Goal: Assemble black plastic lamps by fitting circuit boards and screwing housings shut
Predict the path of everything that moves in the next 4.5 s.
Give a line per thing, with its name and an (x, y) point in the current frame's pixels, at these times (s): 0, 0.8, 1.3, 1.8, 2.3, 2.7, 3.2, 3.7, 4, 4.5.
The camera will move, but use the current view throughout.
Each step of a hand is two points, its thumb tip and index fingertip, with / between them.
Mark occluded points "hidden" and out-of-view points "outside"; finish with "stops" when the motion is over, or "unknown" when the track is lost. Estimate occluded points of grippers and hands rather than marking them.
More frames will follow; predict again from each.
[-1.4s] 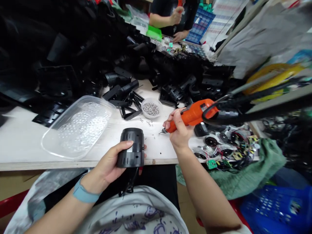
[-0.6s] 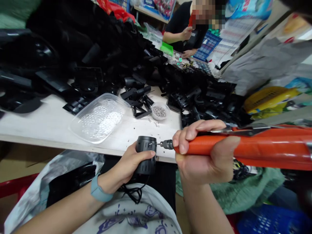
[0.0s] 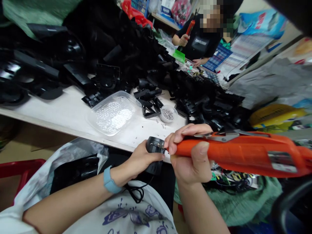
black cylindrical lamp housing: (155, 153) (163, 173) (149, 156) (145, 151) (148, 157) (148, 160) (151, 161) (154, 172) (157, 165) (155, 169)
orange electric screwdriver: (239, 153) (253, 155) (203, 135) (245, 147) (272, 175) (265, 166) (264, 181) (249, 200) (253, 195) hidden
left hand: (165, 155)/(160, 147) (162, 192)/(171, 148) (158, 161)/(155, 151) (154, 149)/(150, 144) (152, 152)/(155, 155) (151, 156)/(158, 157) (161, 162)/(157, 151) (165, 172)/(161, 159) (169, 166)/(163, 155) (166, 169)/(159, 158)
right hand: (202, 142)/(188, 136) (223, 143)/(206, 140) (192, 127)/(189, 129) (232, 135)/(212, 135) (252, 160)/(221, 151) (256, 155)/(218, 148) (221, 170)/(203, 156) (226, 202)/(203, 178) (228, 192)/(208, 168) unknown

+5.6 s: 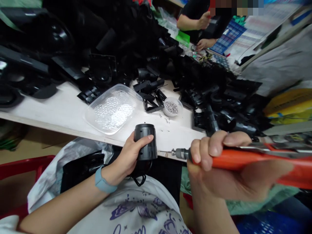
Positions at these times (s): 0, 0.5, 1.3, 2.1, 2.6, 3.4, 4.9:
black cylindrical lamp housing: (145, 142) (148, 147) (147, 157) (133, 166) (142, 174) (148, 187) (156, 167)
orange electric screwdriver: (253, 162) (249, 174) (223, 191) (221, 133) (243, 143) (224, 222) (192, 170)
left hand: (153, 135)/(148, 134) (159, 140)/(152, 139) (155, 152)/(151, 147) (140, 158)/(141, 150) (153, 171)/(153, 156) (161, 181)/(163, 163) (167, 187)/(167, 151)
right hand: (287, 158)/(229, 145) (267, 186)/(209, 160) (214, 184)/(181, 186) (242, 121)/(194, 124) (270, 149)/(207, 144) (226, 218)/(190, 225) (165, 186)/(163, 150)

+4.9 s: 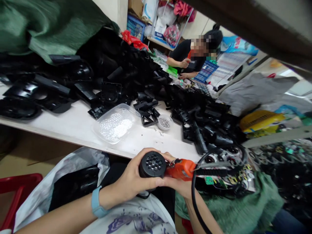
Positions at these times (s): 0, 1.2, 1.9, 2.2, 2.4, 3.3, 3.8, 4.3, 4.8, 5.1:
black cylindrical lamp housing: (153, 166) (139, 183) (136, 169) (137, 169) (139, 172) (145, 166) (148, 166) (142, 169) (136, 175) (135, 178)
orange electric screwdriver: (181, 170) (217, 144) (222, 178) (217, 176) (213, 197) (223, 158) (234, 167) stops
left hand: (161, 180)/(161, 154) (137, 160)/(149, 164) (135, 149)/(149, 159) (136, 150)/(148, 162) (140, 153)/(149, 165) (154, 172)/(147, 150) (154, 178)/(141, 151) (145, 181)/(146, 147) (135, 189)/(144, 156) (136, 184)/(142, 158)
right hand: (159, 183)/(157, 155) (202, 136)/(192, 138) (209, 182)/(190, 173) (191, 186)/(179, 174) (176, 196)/(170, 195) (202, 154)/(195, 141) (138, 173)/(155, 151) (136, 185)/(145, 152) (129, 188)/(138, 161) (126, 188)/(136, 167)

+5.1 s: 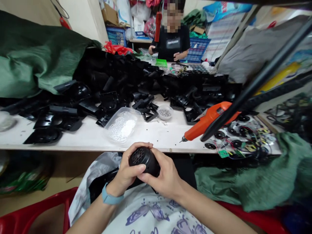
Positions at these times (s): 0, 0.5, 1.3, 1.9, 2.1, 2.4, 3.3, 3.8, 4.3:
black cylindrical lamp housing: (145, 162) (151, 155) (152, 159) (154, 163) (155, 163) (151, 162) (161, 171) (162, 175) (161, 182)
orange electric screwdriver: (211, 121) (211, 121) (211, 121) (211, 121) (211, 121) (211, 121) (196, 153) (210, 153) (203, 158)
left hand: (146, 166)/(148, 146) (140, 146)/(147, 140) (159, 164)/(155, 143) (166, 169)/(163, 151) (159, 153)/(159, 146) (149, 144)/(153, 143) (165, 149)/(165, 150) (163, 166)/(162, 149) (165, 168)/(167, 160)
right hand: (140, 172)/(145, 154) (148, 167)/(153, 146) (163, 166)/(150, 149) (153, 179)/(151, 151) (149, 171)/(150, 151) (215, 147)/(239, 135) (184, 160)/(172, 154) (207, 161)/(187, 151) (245, 161)/(193, 153)

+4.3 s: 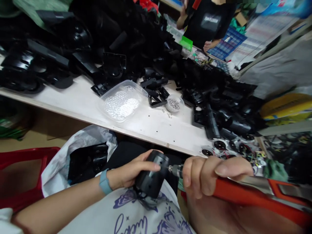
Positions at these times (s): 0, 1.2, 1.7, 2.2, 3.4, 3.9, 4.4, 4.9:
black cylindrical lamp housing: (151, 175) (161, 174) (155, 174) (161, 182) (158, 161) (162, 161) (169, 157) (166, 127)
orange electric screwdriver: (251, 195) (244, 230) (264, 195) hidden (290, 216) (310, 221) outside outside
left hand: (160, 164)/(163, 155) (161, 148)/(168, 165) (159, 147)/(164, 163) (169, 180)/(174, 167) (161, 150)/(167, 155) (167, 151)/(168, 151) (173, 145)/(172, 146) (163, 140)/(167, 113)

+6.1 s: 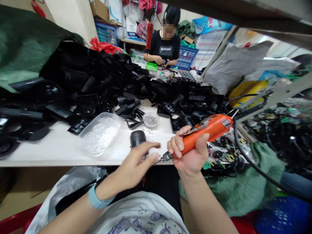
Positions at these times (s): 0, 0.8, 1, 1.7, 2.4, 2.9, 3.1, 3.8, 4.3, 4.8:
black cylindrical lamp housing: (138, 140) (137, 144) (137, 146) (111, 160) (116, 158) (120, 159) (124, 158) (129, 158) (127, 160) (132, 159)
orange electric screwdriver: (201, 135) (205, 137) (203, 144) stops
black U-shaped bracket: hidden hidden hidden hidden (137, 127) (136, 165) (134, 166) (139, 164) (135, 165) (146, 165)
left hand: (153, 153)/(158, 145) (144, 139)/(137, 129) (141, 143)/(137, 136) (109, 151)/(121, 151) (113, 151)/(123, 147) (121, 153)/(126, 152) (124, 154)/(130, 152) (127, 156)/(133, 153) (127, 157)/(133, 154) (133, 154)/(136, 154)
right hand: (210, 134)/(185, 136) (191, 136)/(185, 132) unknown

